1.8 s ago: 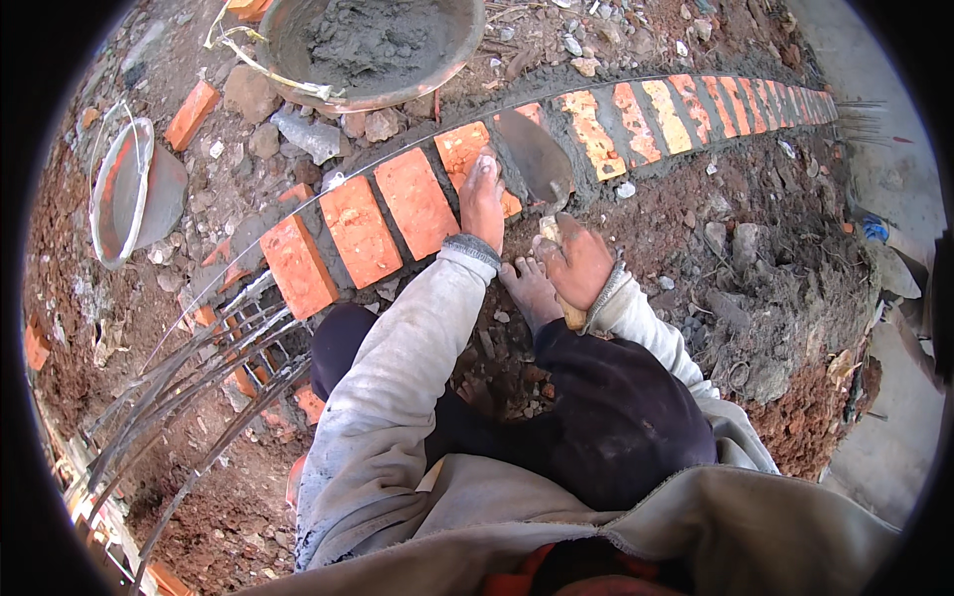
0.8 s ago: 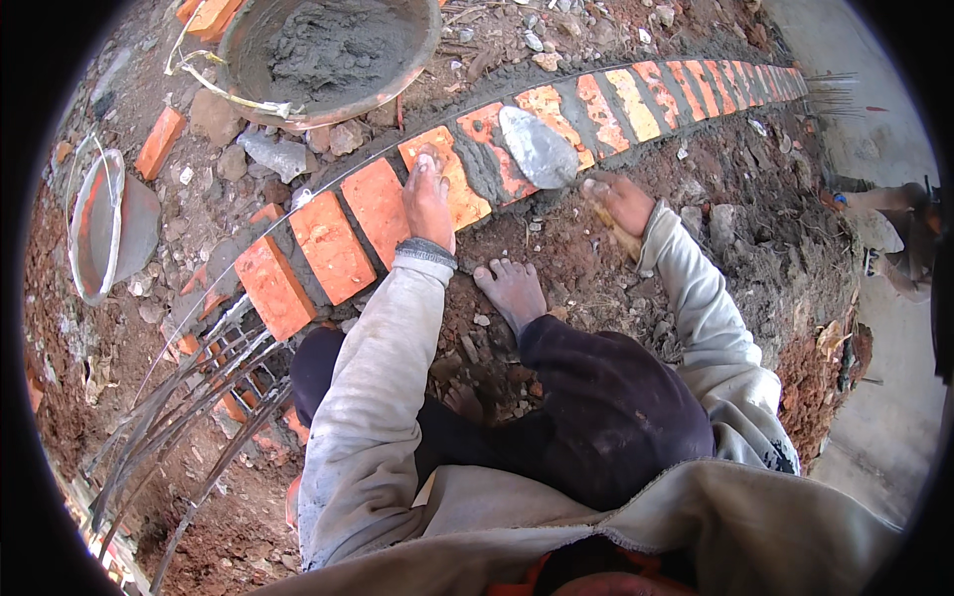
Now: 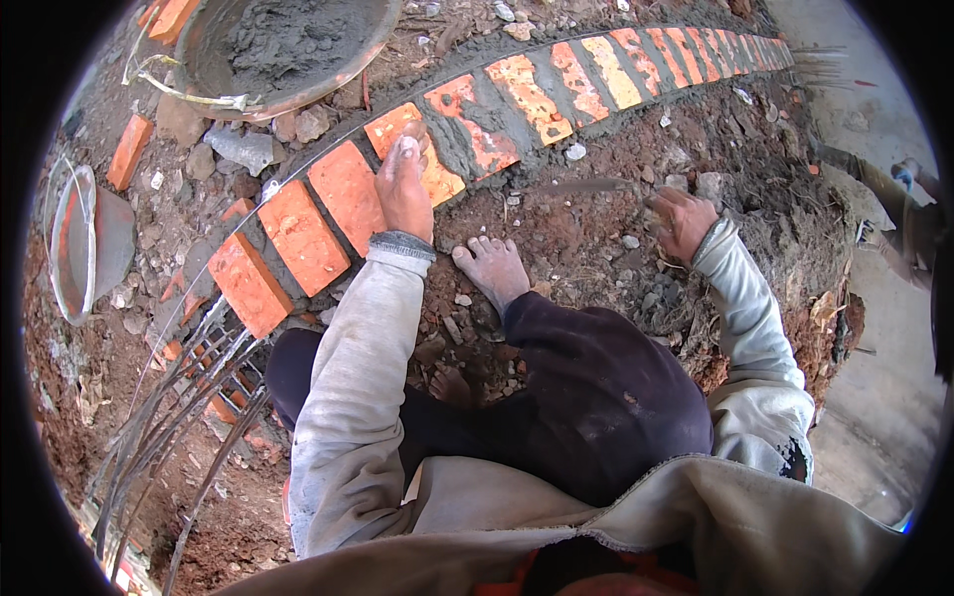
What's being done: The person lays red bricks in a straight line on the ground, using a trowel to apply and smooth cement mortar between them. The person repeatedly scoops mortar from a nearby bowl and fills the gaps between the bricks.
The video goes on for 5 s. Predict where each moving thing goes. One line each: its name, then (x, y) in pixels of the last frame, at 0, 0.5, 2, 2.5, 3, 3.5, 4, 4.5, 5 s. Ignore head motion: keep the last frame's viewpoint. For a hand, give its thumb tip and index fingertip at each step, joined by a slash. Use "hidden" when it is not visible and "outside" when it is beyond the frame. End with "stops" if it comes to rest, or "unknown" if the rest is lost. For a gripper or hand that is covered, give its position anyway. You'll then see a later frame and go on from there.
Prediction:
steel trowel with wooden handle: (596, 186) (583, 160) (524, 150) (499, 134) (484, 185) (501, 160) (524, 121) (554, 58) outside
left hand: (405, 140)/(412, 124) (412, 136)/(421, 125) (359, 157)/(363, 160) (347, 143)/(349, 140) (331, 138)/(337, 129) (316, 137)/(322, 128) (281, 130)/(286, 121) (279, 135)/(288, 123) (267, 140)/(275, 126)
right hand: (658, 225)/(649, 197) (635, 181)/(620, 157) (559, 198)/(553, 207) (547, 150)/(558, 154) (524, 213)/(528, 213) (532, 188)/(541, 191) (555, 158)/(562, 163) (606, 110)/(606, 87) (563, 40)/(552, 5)

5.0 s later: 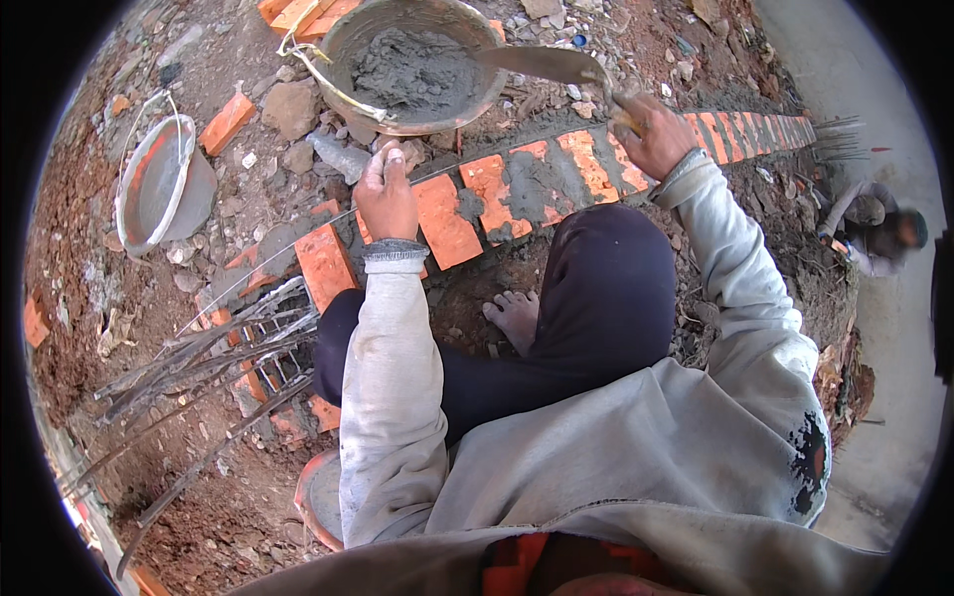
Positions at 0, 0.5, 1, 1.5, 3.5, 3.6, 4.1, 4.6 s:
steel trowel with wooden handle: (560, 66) (428, 101) (419, 82) (436, 51) (505, 236) (514, 219) (494, 229) (494, 222)
large bucket of wet mortar: (410, 66) (410, 66) (400, 69) (408, 63) (416, 94) stops
left hand: (391, 153)/(394, 145) (427, 178)/(400, 172) (381, 132)/(357, 140) (403, 118)/(391, 120) (447, 172)/(453, 170) (449, 174)/(455, 169) (418, 175)/(435, 167) (446, 160)/(448, 165)
right hand: (619, 124)/(614, 96) (469, 107)/(470, 94) (463, 82)/(469, 73) (488, 48)/(488, 42) (519, 290)/(524, 275) (519, 290)/(525, 274) (540, 265)/(531, 271) (533, 253)/(532, 269)

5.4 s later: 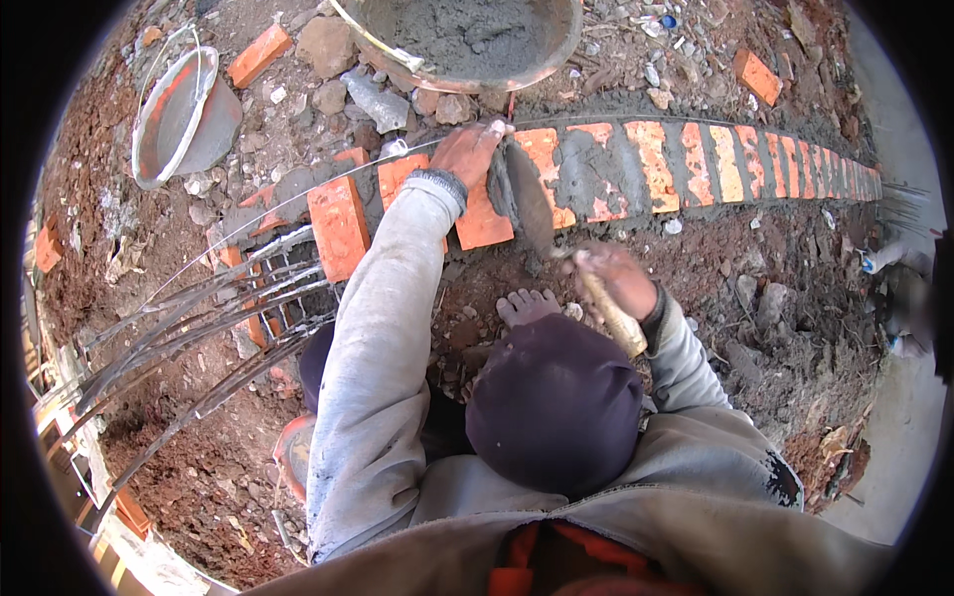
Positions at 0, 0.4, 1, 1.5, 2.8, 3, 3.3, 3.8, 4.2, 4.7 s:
steel trowel with wooden handle: (534, 209) (526, 205) (525, 234) (573, 208) (559, 203) (554, 217) (527, 213) (548, 214) (561, 236) (570, 231)
left hand: (495, 121)/(503, 125) (485, 125)/(491, 136) (496, 147)/(491, 131) (499, 199)/(506, 181) (434, 197)/(453, 182) (432, 196)/(452, 181) (437, 188)/(456, 173) (464, 180)/(465, 165) (492, 180)/(488, 167) (486, 194)/(485, 181)
right hand: (583, 248)/(572, 268) (567, 239)/(564, 262) (574, 257)/(567, 280) (608, 278)/(612, 241) (601, 252)/(613, 236) (598, 253)/(608, 247) (579, 244)/(586, 230) (605, 255)/(611, 240) (614, 287)/(619, 273) (622, 273)/(631, 263)

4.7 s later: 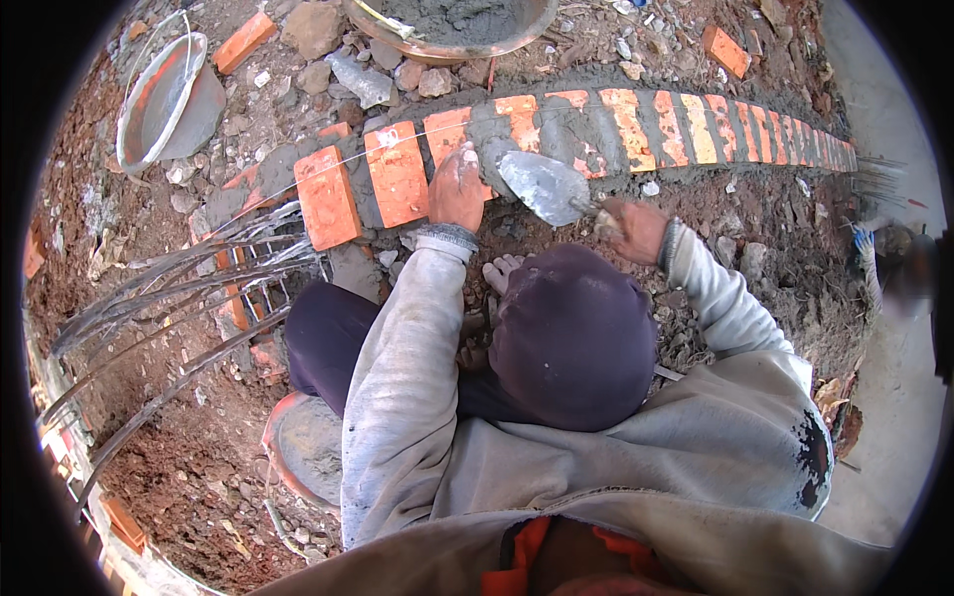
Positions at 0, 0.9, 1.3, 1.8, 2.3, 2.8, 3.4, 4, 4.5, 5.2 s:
steel trowel with wooden handle: (552, 192) (482, 191) (477, 210) (545, 180) (521, 179) (573, 210) (558, 208) (530, 172) (534, 175) (516, 160)
left hand: (470, 158)/(467, 148) (366, 165)/(383, 144) (356, 172)/(378, 161) (408, 150)/(402, 142) (392, 152)/(391, 143) (394, 144)/(391, 134) (384, 144)/(386, 133) (379, 144)/(381, 131) (376, 145)/(379, 131) (400, 141)/(395, 130)
right hand: (605, 229)/(613, 220) (544, 237)/(538, 235) (558, 228)/(532, 246) (596, 215)/(600, 208) (565, 216)/(572, 208) (634, 260)/(633, 235) (613, 239)/(612, 217) (587, 210)/(595, 203) (574, 216)/(583, 225) (561, 185)/(571, 198)

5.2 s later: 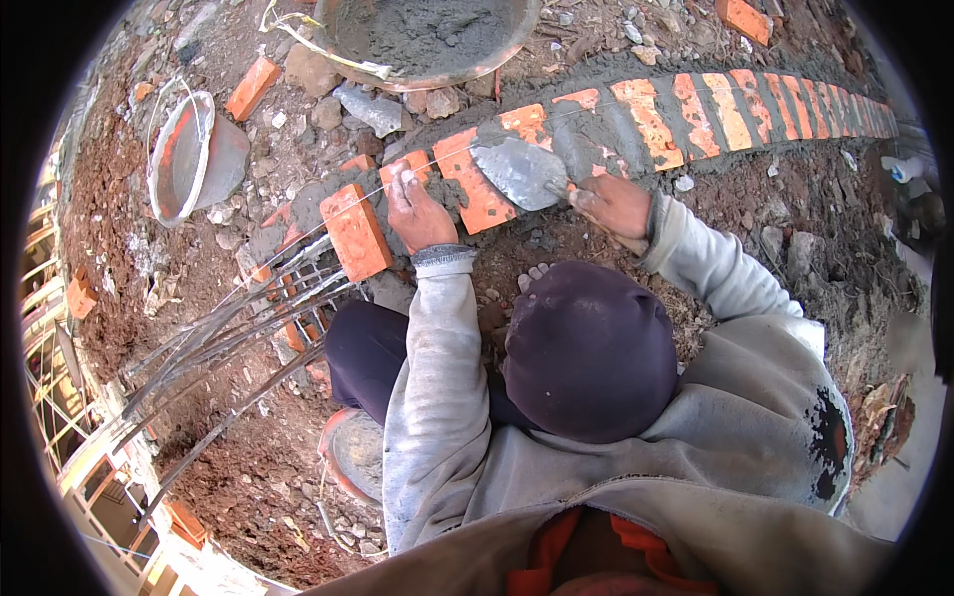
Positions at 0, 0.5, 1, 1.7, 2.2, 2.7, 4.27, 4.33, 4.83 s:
steel trowel with wooden handle: (528, 176) (581, 192) (574, 210) (555, 160) (516, 202) (512, 207) (644, 125) (641, 124) (681, 133)
left hand: (405, 178)/(401, 164) (408, 166)/(404, 155) (401, 173)/(399, 162) (428, 175)/(413, 167) (483, 220)/(431, 170) unknown
right hand: (576, 198)/(591, 207) (643, 212)/(626, 243) (627, 238)/(636, 228) (604, 199)/(613, 193) (573, 231)/(578, 250) (572, 231)/(578, 251) (670, 172)/(668, 183) (674, 164)/(669, 181) (688, 175)/(693, 179)

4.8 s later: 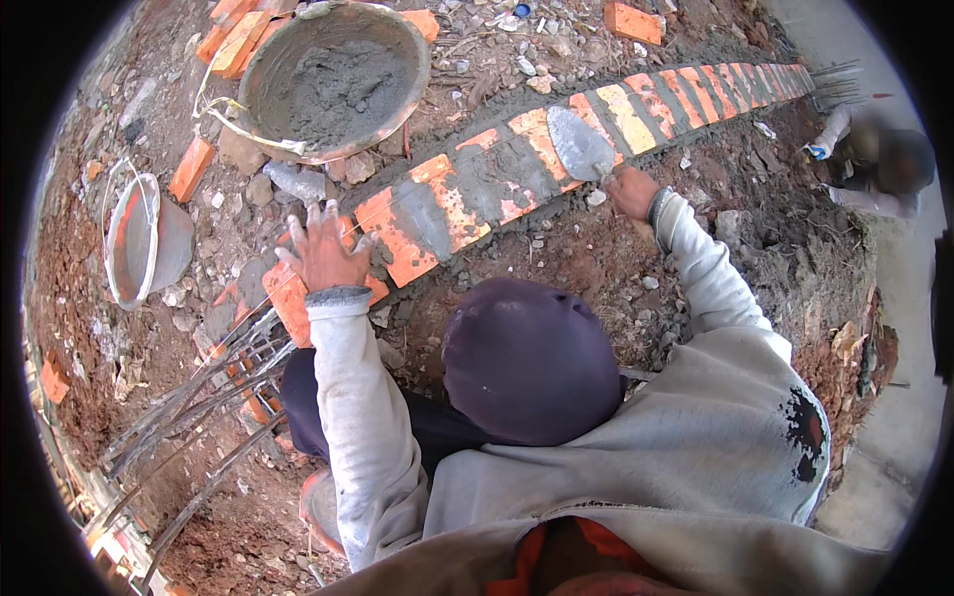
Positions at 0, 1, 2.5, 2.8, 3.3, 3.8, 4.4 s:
steel trowel with wooden handle: (584, 150) (384, 30) (407, 116) (405, 102) (406, 61) (399, 115) (429, 94)
large bucket of wet mortar: (334, 82) (334, 82) (357, 83) (367, 77) (355, 84) stops
left hand: (369, 241)/(330, 203) (301, 187)/(281, 195) (352, 125)/(318, 125) (364, 122)/(329, 117) (337, 135)/(303, 133) (372, 124)/(336, 119) (378, 127)/(342, 123)
right hand: (598, 189)/(605, 191) (464, 48)/(459, 20) (446, 126)/(448, 112) (436, 107)/(451, 114) (450, 59)/(464, 49) (427, 124)/(439, 134) (466, 105)/(479, 97)

